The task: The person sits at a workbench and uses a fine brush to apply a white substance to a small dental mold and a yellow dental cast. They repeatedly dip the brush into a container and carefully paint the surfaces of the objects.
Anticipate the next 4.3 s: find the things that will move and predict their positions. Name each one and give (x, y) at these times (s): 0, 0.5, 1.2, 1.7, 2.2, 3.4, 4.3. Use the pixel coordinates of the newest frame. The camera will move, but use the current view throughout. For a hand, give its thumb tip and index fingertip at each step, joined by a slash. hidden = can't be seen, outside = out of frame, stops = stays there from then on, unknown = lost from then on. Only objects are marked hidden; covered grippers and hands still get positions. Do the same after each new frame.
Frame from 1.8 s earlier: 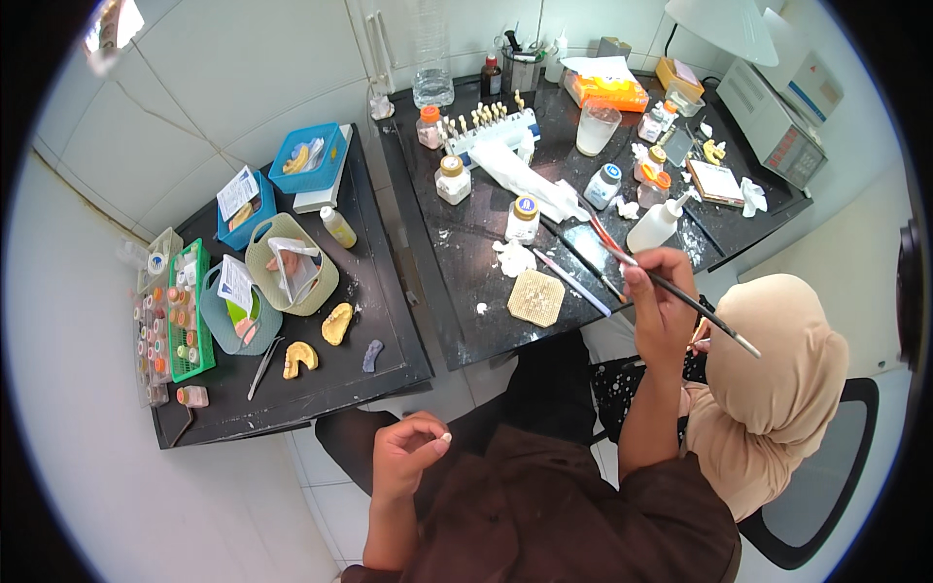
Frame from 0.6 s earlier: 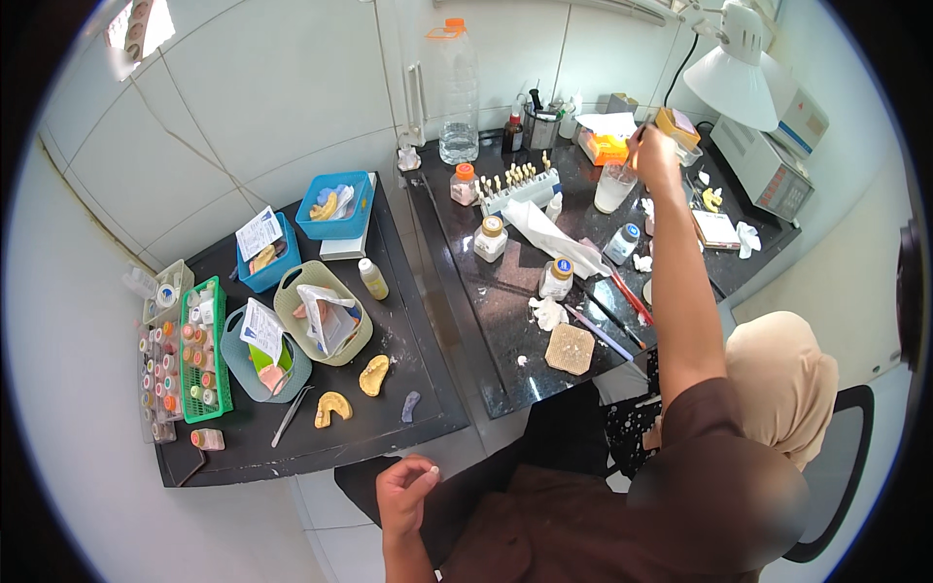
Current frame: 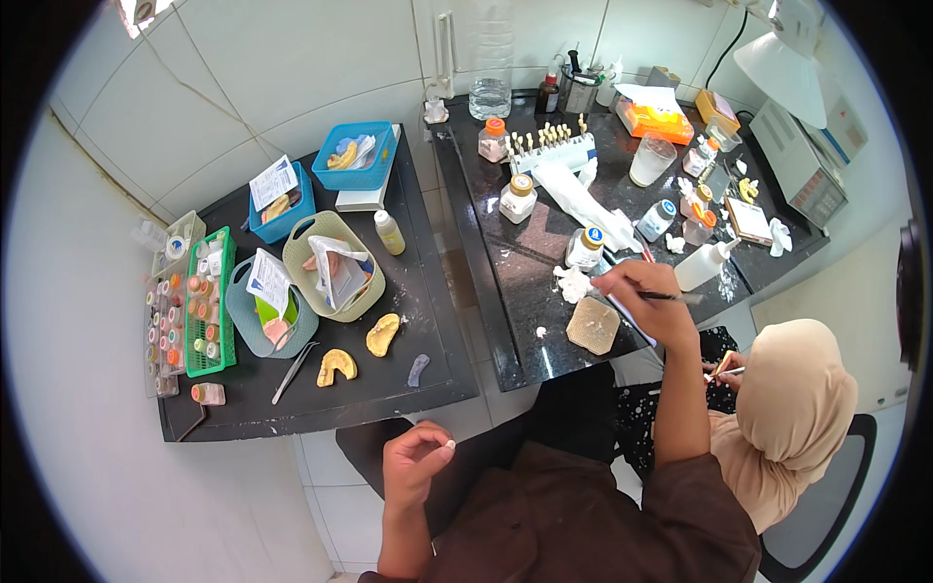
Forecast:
fine black-handled brush: (647, 294) (660, 294) (651, 295) (638, 472) (654, 491) (651, 496) (646, 499)
small white dental crown: (450, 443) (470, 448) (506, 444) (534, 473) (553, 492) (551, 494) (542, 489)
left hand: (449, 452)/(448, 444) (470, 455)/(467, 446) (499, 452)/(491, 443) (522, 483)/(522, 473) (540, 500)/(544, 491) (539, 500)/(542, 493) (531, 495)/(534, 486)
right hand: (615, 279)/(607, 286) (617, 286)/(612, 284) (616, 285)/(625, 282) (573, 480)/(606, 466) (583, 496)/(625, 484) (581, 501)/(620, 491) (573, 496)/(608, 490)

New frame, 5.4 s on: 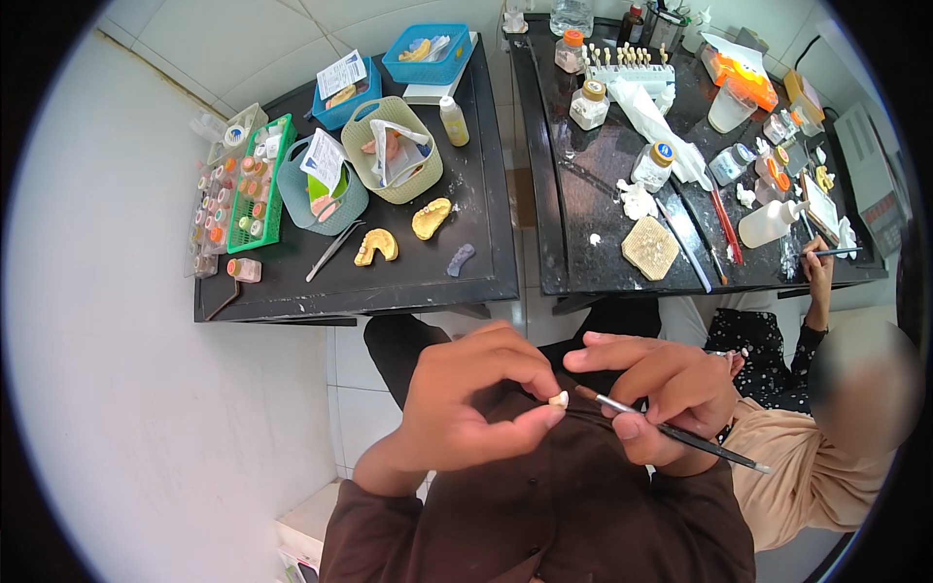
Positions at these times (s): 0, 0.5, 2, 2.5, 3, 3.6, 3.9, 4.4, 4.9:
fine black-handled brush: (674, 431) (638, 445) (605, 434) (592, 408) (719, 318) (666, 298) (666, 295) (665, 294) (674, 324)
small white dental crown: (560, 399) (534, 375) (454, 339) (410, 294) (500, 272) (501, 272) (502, 274) (502, 276) (493, 290)
left hand: (548, 416)/(546, 394) (517, 386)/(539, 376) (441, 344)/(457, 348) (405, 303)/(418, 303) (498, 279)/(495, 270) (500, 279)/(496, 273) (500, 282)/(497, 275) (499, 283)/(497, 275) (489, 293)/(493, 289)
right hand: (607, 419)/(630, 421) (571, 416)/(620, 410) (550, 396)/(565, 389) (548, 372)/(556, 357) (691, 281)/(695, 264) (620, 270)/(626, 271) (621, 266)/(627, 269) (620, 265)/(626, 269) (618, 295)/(641, 296)

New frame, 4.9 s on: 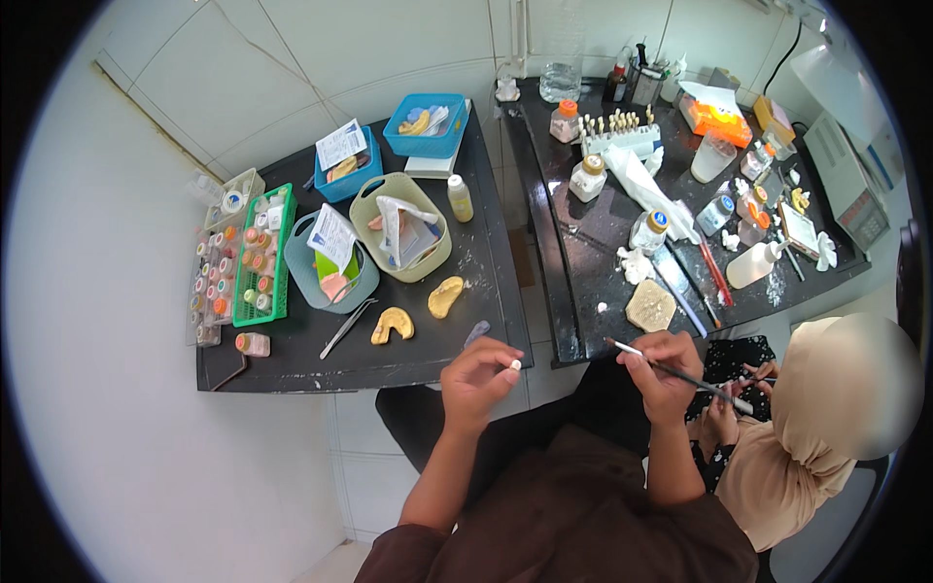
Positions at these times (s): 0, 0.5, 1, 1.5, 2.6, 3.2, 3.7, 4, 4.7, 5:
fine black-handled brush: (679, 375) (634, 473) (649, 488) (651, 491) (646, 496) stops
small white dental crown: (516, 364) (551, 416) (584, 435) stops
left hand: (512, 367)/(515, 363) (536, 426)/(557, 423) (566, 446)/(593, 438) stops
right hand: (628, 356)/(648, 355) (578, 456)/(621, 454) (590, 468)/(637, 470) (594, 470)/(638, 473) (594, 467)/(632, 478) (592, 466)/(629, 475) (590, 471)/(626, 478) (595, 476)/(623, 476) (591, 472)/(623, 475) (591, 468)/(626, 476)

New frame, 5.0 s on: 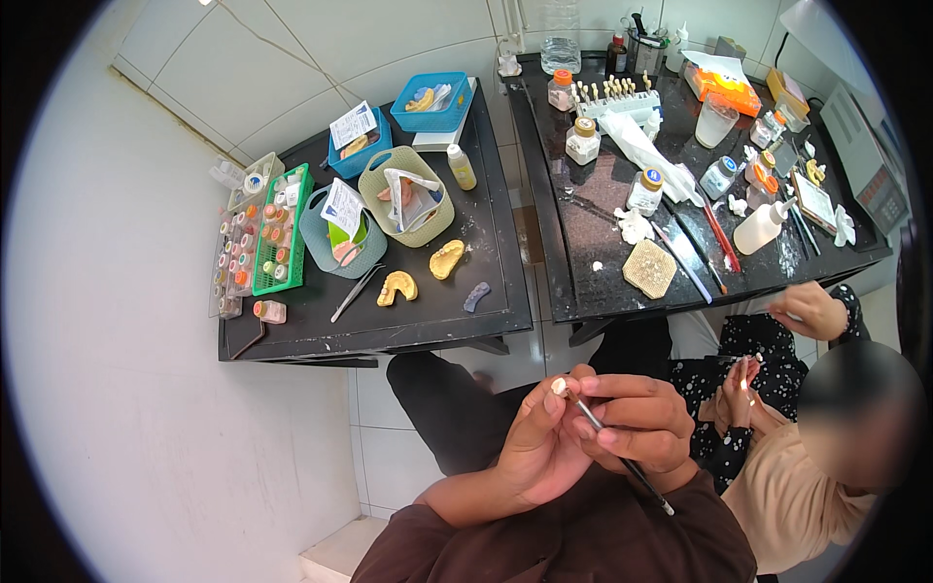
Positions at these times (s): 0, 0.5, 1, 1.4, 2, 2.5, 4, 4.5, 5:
fine black-handled brush: (621, 455) (621, 456) (621, 456) (622, 455) (624, 454) (627, 456) (676, 461) (668, 466) (663, 464)
small white dental crown: (558, 386) (559, 386) (561, 386) (562, 385) (565, 386) (565, 388) (569, 447) (566, 450) (561, 447)
left hand: (542, 398)/(573, 392) (544, 395)/(574, 388) (544, 393)/(577, 385) (544, 395)/(577, 387) (548, 393)/(580, 390) (550, 397)/(583, 392) (550, 454)/(561, 439) (549, 457)/(556, 442) (542, 453)/(553, 435)
right hand: (569, 423)/(602, 430) (568, 425)/(600, 431) (569, 426)/(599, 429) (571, 425)/(603, 431) (574, 424)/(607, 437) (575, 426)/(611, 436) (610, 453)/(643, 451) (600, 458)/(637, 455) (595, 454)/(630, 455)

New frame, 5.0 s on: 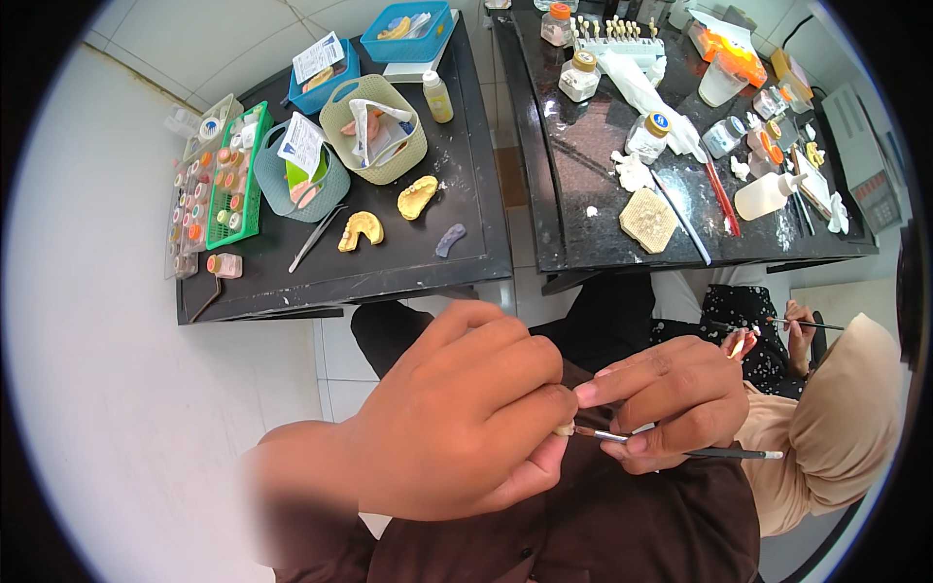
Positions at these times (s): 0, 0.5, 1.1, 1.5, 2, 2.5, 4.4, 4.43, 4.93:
fine black-handled brush: (679, 450) (675, 448) (674, 449) (681, 429) (679, 434) (677, 429) (659, 410) (658, 410) (653, 416)
small white dental crown: (564, 429) (564, 425) (564, 421) (564, 418) (571, 387) (566, 365) (558, 359) stops
left hand: (540, 433)/(557, 416) (535, 427)/(548, 406) (534, 420)/(547, 403) (553, 431)/(561, 404) (563, 405)/(569, 381) (563, 384)/(567, 365) (567, 366)/(561, 340) stops
right hand: (601, 435)/(642, 438) (598, 432)/(636, 432) (600, 436)/(635, 435) (597, 429)/(654, 415) (601, 407)/(653, 412) (593, 412)/(642, 407) (582, 388)/(641, 381) (580, 387)/(641, 381) (572, 390)/(637, 385)

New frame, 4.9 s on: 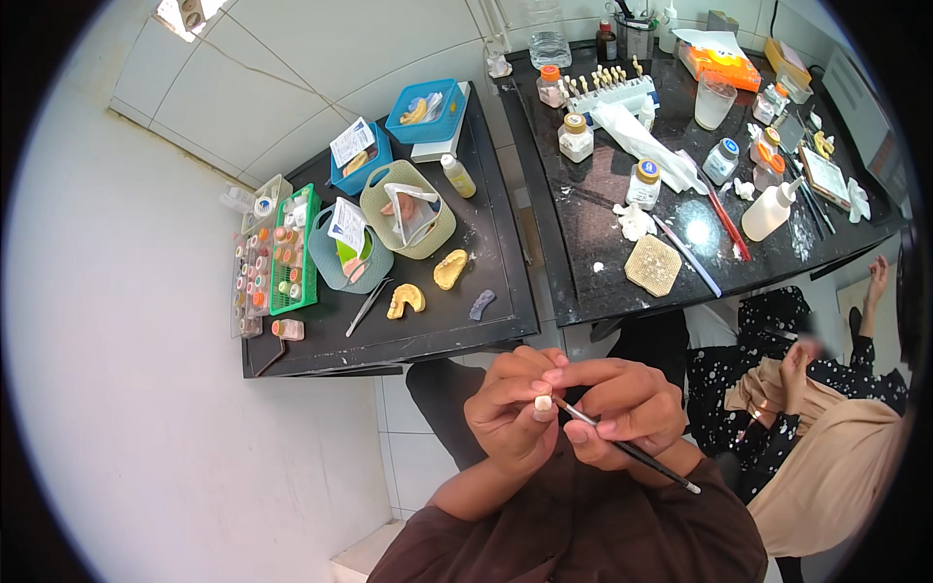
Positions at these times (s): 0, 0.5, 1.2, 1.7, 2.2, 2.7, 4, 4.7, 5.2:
fine black-handled brush: (628, 447) (668, 432) (646, 464) (647, 454) (675, 393) (737, 353) (710, 272) (691, 212) (691, 212)
small white dental crown: (542, 404) (555, 439) (551, 474) (560, 458) (557, 396) (545, 345) (606, 250) (579, 267) (601, 261)
beige honeycomb firing tray: (653, 265) (653, 265) (653, 265) (653, 265) (653, 265) (653, 265) (653, 265) (637, 265) (628, 253)
left hand: (551, 411)/(543, 391) (544, 450)/(555, 432) (541, 478)/(549, 470) (546, 465)/(562, 455) (543, 402)/(560, 404) (544, 355)/(545, 346) (603, 255)/(597, 254) (574, 273)/(572, 271) (601, 262)/(596, 261)
right hand: (558, 427)/(608, 421) (603, 439)/(646, 423) (578, 482)/(618, 465) (584, 467)/(620, 449) (628, 379)/(656, 369) (697, 308)/(709, 300) (709, 238)/(699, 217) (654, 300)/(655, 237) (628, 268)/(624, 247)

